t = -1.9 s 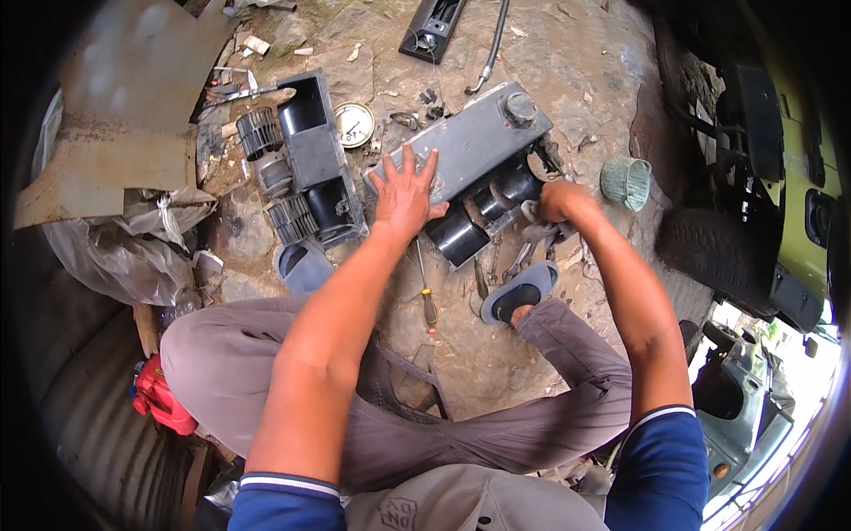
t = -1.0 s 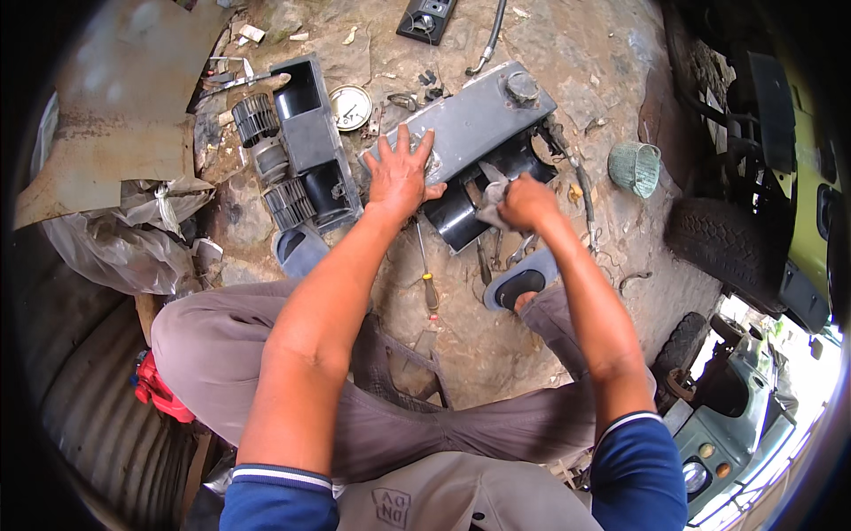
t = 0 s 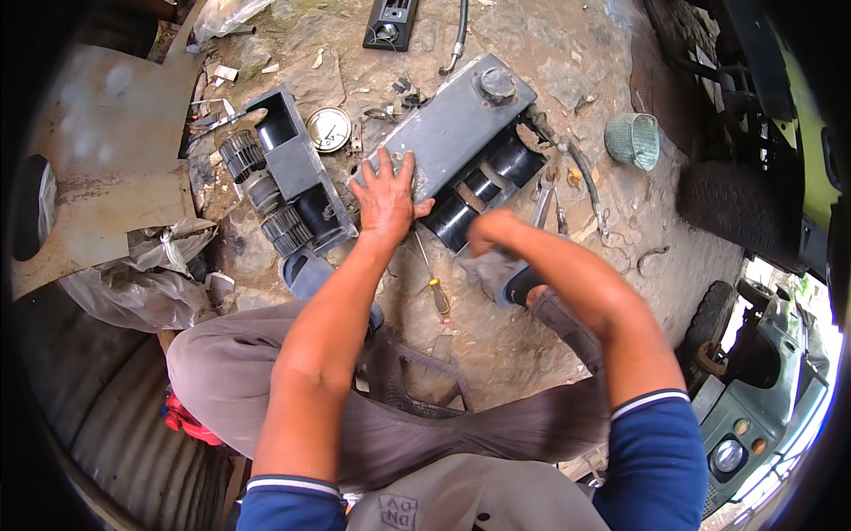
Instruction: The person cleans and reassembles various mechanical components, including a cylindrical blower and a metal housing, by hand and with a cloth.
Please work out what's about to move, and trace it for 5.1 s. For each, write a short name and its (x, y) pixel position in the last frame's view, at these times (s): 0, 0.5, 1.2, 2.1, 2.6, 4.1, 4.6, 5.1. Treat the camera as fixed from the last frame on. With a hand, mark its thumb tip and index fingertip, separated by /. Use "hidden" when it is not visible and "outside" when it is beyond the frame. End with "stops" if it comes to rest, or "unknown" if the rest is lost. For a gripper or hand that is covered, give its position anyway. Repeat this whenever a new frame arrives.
grey cleaning cloth: (484, 268) (439, 204) (460, 194) (488, 161) (503, 142) (475, 291) (481, 314) (468, 298)
left hand: (427, 207)/(407, 154) (424, 201)/(403, 147) (425, 202)/(406, 150) (417, 202)/(398, 151) (418, 203)/(396, 152) (470, 239)/(476, 245) (492, 301)/(497, 303) (460, 265)/(481, 269)
right hand: (483, 257)/(490, 246) (444, 214)/(445, 196) (456, 240)/(457, 236) (506, 177)/(505, 174) (510, 149)/(511, 142) (485, 288)/(478, 266) (501, 273)/(507, 266) (478, 305)/(483, 282)

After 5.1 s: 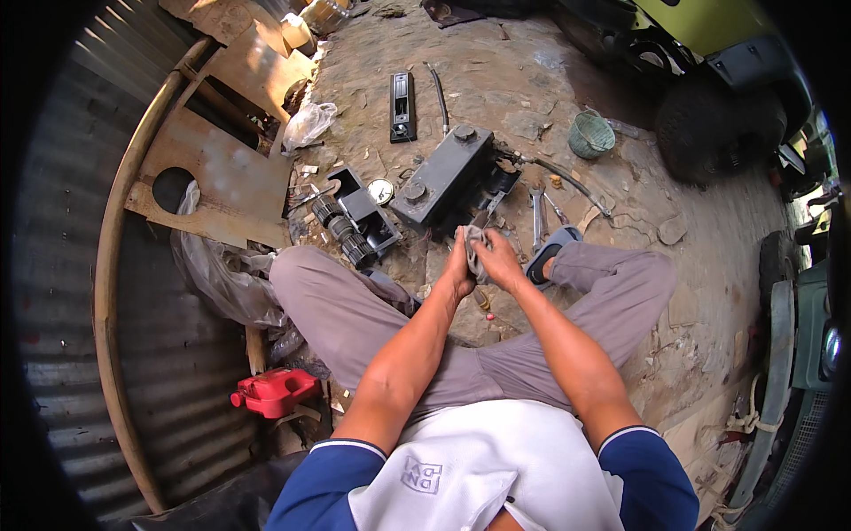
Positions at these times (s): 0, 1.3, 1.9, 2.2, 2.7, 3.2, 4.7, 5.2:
grey cleaning cloth: (475, 252) (470, 249) (464, 233) (481, 294) (490, 312) (477, 304) (386, 230) (376, 229)
twin-wheel blower in black half casing: (354, 220) (354, 220) (354, 220) (354, 220) (354, 220) (353, 222) (352, 212) (339, 204)
left hand: (461, 230)/(484, 238) (439, 222)/(457, 226) (411, 207)/(406, 216) (290, 206)/(284, 205) (345, 240)/(336, 251) (355, 230)/(348, 245) (356, 216)/(353, 230) (344, 207)/(345, 215)
right hand: (474, 242)/(479, 235) (488, 242)/(496, 241) (470, 216)/(461, 225) (469, 278)/(472, 274) (473, 296)/(481, 292) (456, 282)/(471, 288) (367, 211)/(380, 213) (354, 211)/(376, 206)

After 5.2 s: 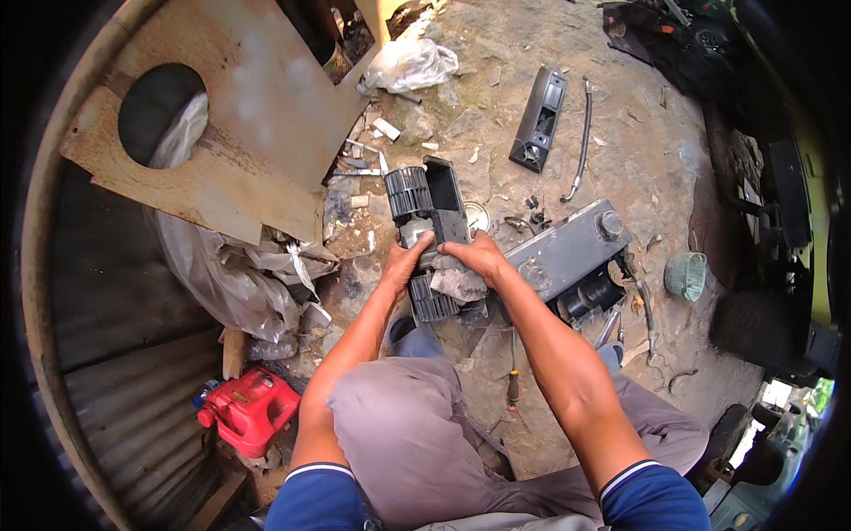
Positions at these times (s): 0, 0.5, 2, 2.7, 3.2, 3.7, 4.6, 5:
grey cleaning cloth: (456, 281) (521, 304) (624, 348) (604, 318) (640, 313) (573, 369) (584, 361) (573, 359)
twin-wheel blower in black half casing: (431, 235) (538, 268) (578, 432) (581, 441) (584, 426) (577, 393) (524, 356) (547, 371)
left hand: (431, 234)/(418, 230) (489, 216)/(478, 206) (532, 358)/(534, 350) (544, 369)/(543, 357) (544, 348)/(546, 345) (531, 316)/(538, 309) (442, 276)/(470, 261) (483, 287)/(500, 271)
right hand: (443, 248)/(465, 242) (527, 266)/(544, 240) (641, 340)/(634, 340) (646, 281)/(643, 283) (664, 298)/(666, 289) (582, 375)/(584, 367) (603, 351)/(604, 342) (580, 374)/(581, 356)

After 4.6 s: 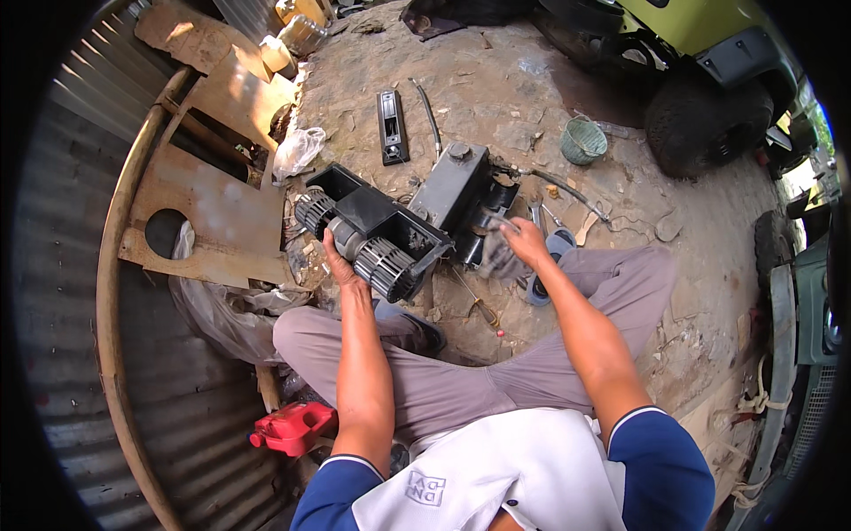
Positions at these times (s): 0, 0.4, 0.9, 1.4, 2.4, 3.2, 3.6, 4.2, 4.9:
grey cleaning cloth: (499, 247) (459, 240) (457, 256) (497, 255) (520, 223) (422, 208) (442, 207) (470, 142) (461, 167)
twin-wheel blower in black half casing: (364, 232) (376, 229) (383, 231) (381, 231) (369, 233) (408, 242) (420, 240) (431, 256) (433, 252)
left hand: (324, 230)/(343, 220) (341, 221)/(356, 213) (357, 221)/(365, 218) (358, 222)/(358, 222) (336, 227)/(351, 216) (383, 229)/(397, 227) (388, 224)/(405, 224) (405, 236)/(415, 239) (418, 235)/(415, 233)
right hand: (502, 228)/(505, 225) (471, 246)/(468, 236) (468, 266)/(469, 265) (490, 246)/(489, 243) (524, 219)/(535, 213) (426, 218)/(424, 190) (442, 220)/(435, 203) (472, 136)/(483, 131) (470, 132)/(469, 136)

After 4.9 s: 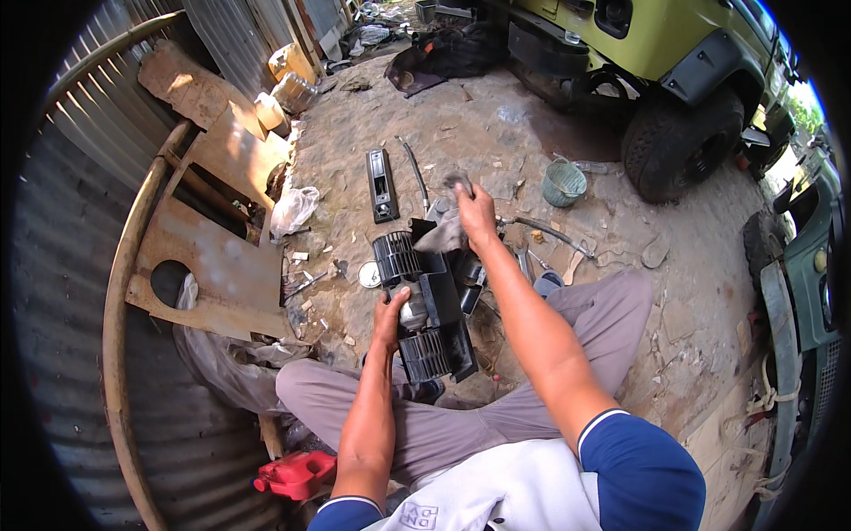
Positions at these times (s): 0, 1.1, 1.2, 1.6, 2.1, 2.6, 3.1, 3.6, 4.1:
grey cleaning cloth: (445, 223) (513, 212) (520, 272) (533, 224) (415, 214) (439, 303) (404, 291) (422, 263) (498, 344)
twin-wheel blower in black half casing: (424, 304) (428, 295) (417, 301) (413, 296) (415, 300) (401, 296) (405, 295) (406, 289) (381, 289)
left hand: (408, 289)/(406, 287) (397, 287)/(400, 288) (399, 282)/(404, 283) (385, 285)/(395, 285) (387, 286)/(399, 286) (378, 282)/(391, 282) (378, 280)/(390, 277) (379, 274)/(391, 273) (357, 278)/(364, 276)
right hand: (451, 190)/(451, 192) (499, 214)/(489, 213) (522, 244)/(528, 236) (535, 213)/(533, 203) (427, 227)/(414, 200) (460, 312)/(440, 294) (435, 307)/(403, 288) (443, 280)/(421, 257) (490, 321)/(473, 310)

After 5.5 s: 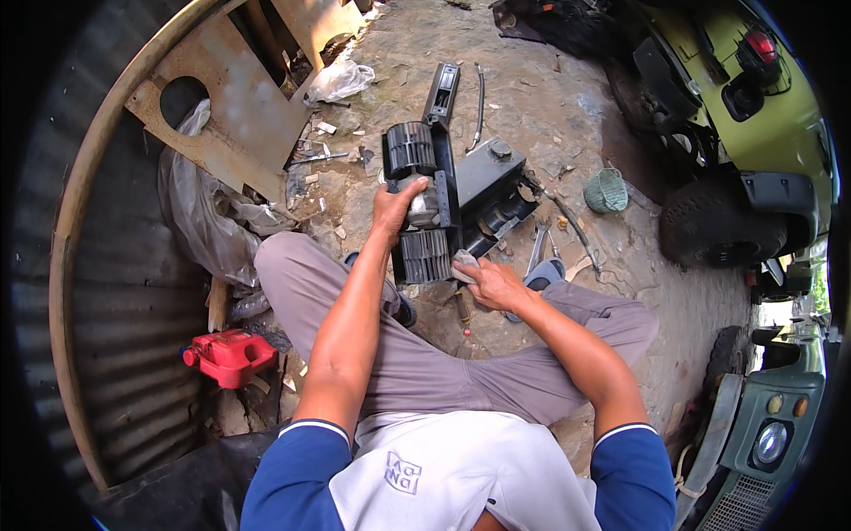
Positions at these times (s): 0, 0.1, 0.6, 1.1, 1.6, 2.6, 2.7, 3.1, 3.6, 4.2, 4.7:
grey cleaning cloth: (465, 267) (490, 294) (468, 275) (480, 292) (492, 243) (473, 236) (476, 213) (459, 215) (535, 237) (537, 247) (471, 207)
twin-wheel blower in black half casing: (423, 203) (418, 204) (424, 208) (426, 208) (420, 223) (399, 206) (394, 203) (383, 199) (392, 201) (395, 201) (403, 206)
left hand: (422, 181)/(411, 182) (416, 181)/(407, 183) (428, 186)/(418, 187) (429, 185)/(420, 189) (393, 187)/(409, 196) (356, 189)/(382, 184) (357, 187)/(381, 181) (354, 183)/(372, 181) (345, 192)/(371, 191) (352, 187)/(377, 185) (370, 183)/(396, 186)
right hand: (473, 286)/(458, 264) (479, 291)/(462, 273) (473, 277)/(459, 263) (471, 286)/(458, 269) (499, 235)/(490, 218) (481, 214)/(488, 207) (473, 211)/(475, 206) (457, 220)/(455, 214) (548, 234)/(552, 223) (560, 220)/(554, 214) (467, 211)/(482, 193)

